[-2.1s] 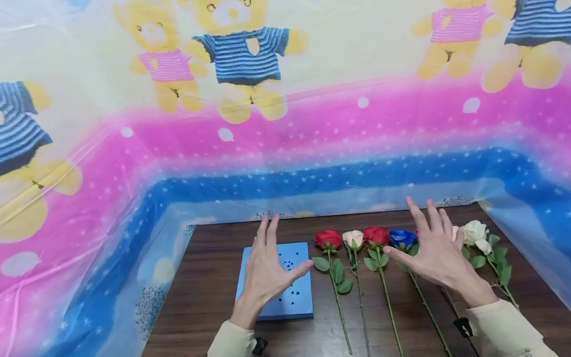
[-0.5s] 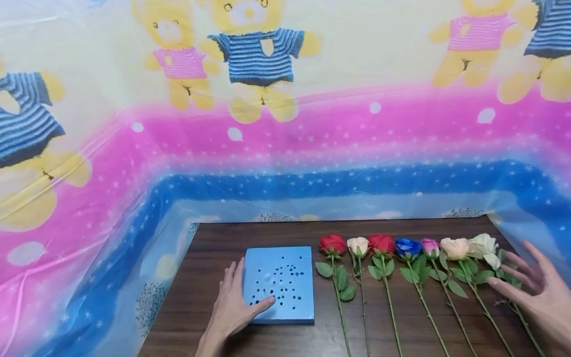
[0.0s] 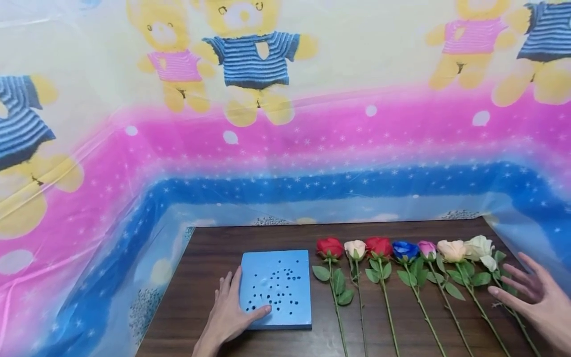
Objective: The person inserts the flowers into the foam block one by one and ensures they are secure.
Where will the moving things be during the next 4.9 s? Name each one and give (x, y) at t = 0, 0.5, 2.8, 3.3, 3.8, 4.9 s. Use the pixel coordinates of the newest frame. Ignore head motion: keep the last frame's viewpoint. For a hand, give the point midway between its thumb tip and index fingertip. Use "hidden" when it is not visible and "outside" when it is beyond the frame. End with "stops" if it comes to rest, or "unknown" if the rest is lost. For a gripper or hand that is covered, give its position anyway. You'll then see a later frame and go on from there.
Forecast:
white rose: (493, 274) (493, 274) hidden (510, 261) (504, 244) (479, 215)

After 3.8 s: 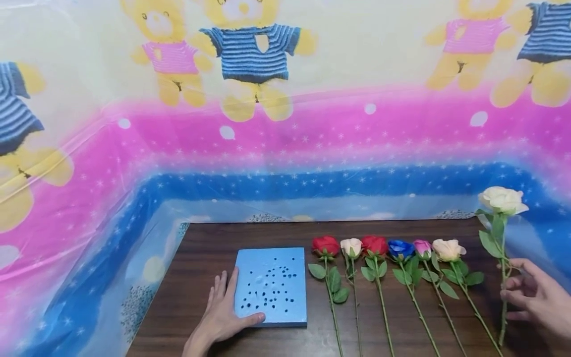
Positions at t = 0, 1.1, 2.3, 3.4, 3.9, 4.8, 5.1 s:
white rose: (501, 243) (481, 214) (406, 193) (324, 187) (293, 192) (253, 203) (247, 204)
right hand: (482, 273) (458, 247) (390, 219) (318, 213) (289, 218) (252, 227) (244, 228)

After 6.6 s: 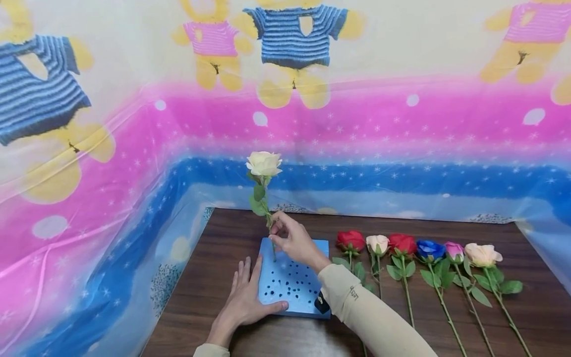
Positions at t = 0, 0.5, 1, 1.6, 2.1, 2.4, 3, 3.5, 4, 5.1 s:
white rose: (266, 203) (265, 204) (263, 205) (247, 206) stops
right hand: (264, 228) (264, 231) (266, 234) (270, 236) (276, 227) (286, 223) (320, 212) (373, 205) (431, 214) (490, 262)

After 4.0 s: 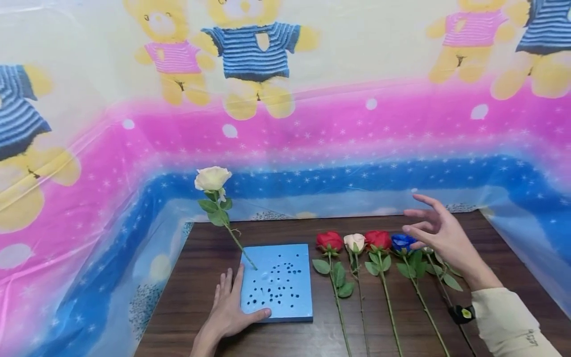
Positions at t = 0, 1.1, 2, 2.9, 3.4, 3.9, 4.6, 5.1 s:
large peach rose: (463, 272) (463, 272) (463, 272) (467, 275) (473, 276) (480, 271) (477, 259) (483, 234)
right hand: (397, 208) (457, 249) (455, 282) (459, 292) (459, 283) (465, 278) (462, 274) (464, 254)

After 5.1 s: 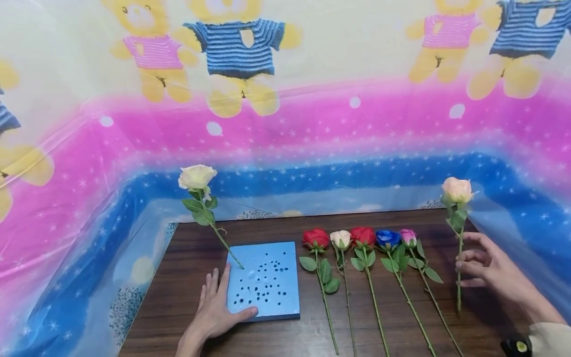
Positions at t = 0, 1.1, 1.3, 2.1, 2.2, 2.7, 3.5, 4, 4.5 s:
large peach rose: (460, 227) (429, 194) (419, 190) (363, 183) (356, 183) (328, 184) (284, 196) (267, 202) (258, 205)
right hand: (443, 247) (410, 214) (400, 211) (348, 202) (341, 202) (316, 203) (276, 215) (260, 219) (252, 221)

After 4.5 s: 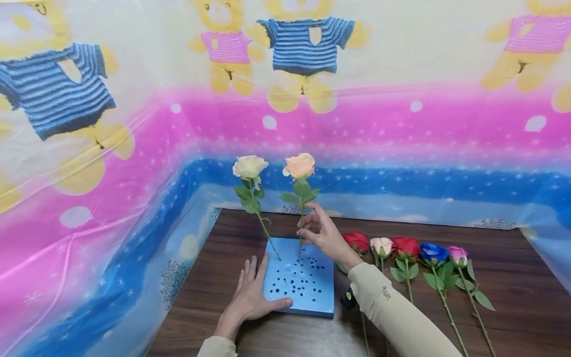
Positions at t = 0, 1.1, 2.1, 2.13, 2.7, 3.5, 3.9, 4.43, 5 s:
large peach rose: (302, 201) (289, 206) stops
right hand: (294, 216) (296, 219) (328, 212) (332, 212) (396, 211) (478, 234) (475, 261) (463, 289) (457, 294)

